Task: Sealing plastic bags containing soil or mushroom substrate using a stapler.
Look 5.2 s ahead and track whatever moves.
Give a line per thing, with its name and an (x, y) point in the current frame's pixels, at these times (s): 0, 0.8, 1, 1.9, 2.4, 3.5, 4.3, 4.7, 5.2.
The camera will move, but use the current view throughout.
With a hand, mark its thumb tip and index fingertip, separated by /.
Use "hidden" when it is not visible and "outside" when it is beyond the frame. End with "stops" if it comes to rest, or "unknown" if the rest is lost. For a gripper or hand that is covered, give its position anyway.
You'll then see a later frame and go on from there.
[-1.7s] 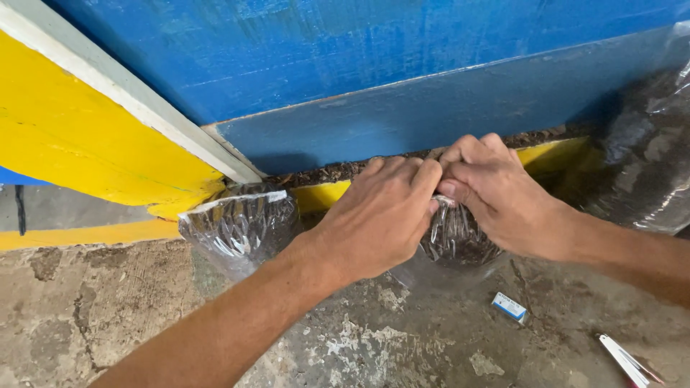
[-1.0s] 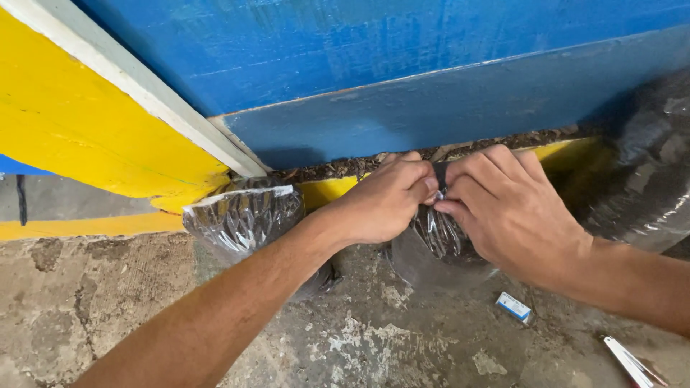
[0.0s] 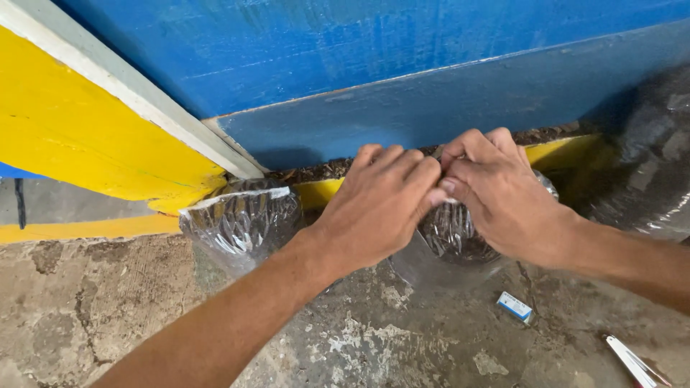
clear plastic bag of soil: (453, 237) (451, 235) (461, 237) (442, 230) (436, 227) (444, 230) (457, 222) (444, 226) (458, 218)
left hand: (438, 193)/(424, 188) (437, 178)/(425, 195) (441, 195)/(428, 197) (435, 173)/(423, 180) (423, 175)/(417, 185) (423, 177)/(421, 190) (420, 192)/(416, 188) (423, 178)/(424, 189) (413, 188)/(426, 165)
right hand: (447, 185)/(446, 182) (443, 193)/(448, 189) (453, 189)/(456, 190) (445, 173)/(444, 175) (430, 201)/(436, 175) (427, 199)/(441, 182) (431, 191)/(439, 187) (424, 205)/(443, 180) (437, 167)/(444, 169)

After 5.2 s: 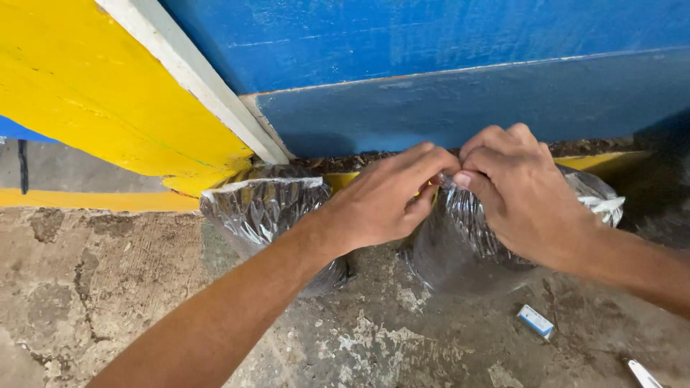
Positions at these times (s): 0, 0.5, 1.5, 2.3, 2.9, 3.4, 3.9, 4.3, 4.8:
clear plastic bag of soil: (480, 235) (471, 244) (491, 248) (508, 252) (503, 251) (509, 275) (529, 242) (523, 232) (510, 231)
metal and pink stapler: (644, 375) (644, 375) (644, 375) (644, 375) (644, 375) (644, 375) (644, 375) (644, 370) (667, 219)
left hand: (434, 197)/(451, 174) (442, 201)/(445, 197) (448, 218)/(448, 222) (459, 236)/(461, 217) (475, 211)/(469, 202) (469, 222)/(470, 211) (471, 210)/(466, 209) (464, 200)/(465, 192) (466, 199)/(463, 191)
right hand: (463, 178)/(469, 180) (452, 213)/(466, 186) (457, 195)/(463, 193) (466, 209)/(471, 197) (479, 211)/(486, 202) (486, 224)/(497, 212) outside (673, 373)/(687, 366) (641, 234)/(621, 193)

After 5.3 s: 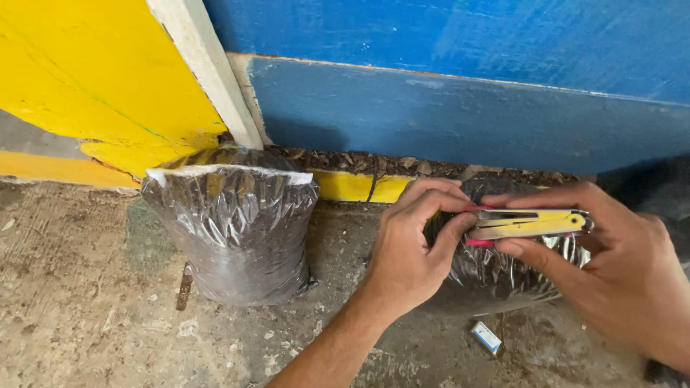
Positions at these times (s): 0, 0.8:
metal and pink stapler: (528, 224) (511, 214)

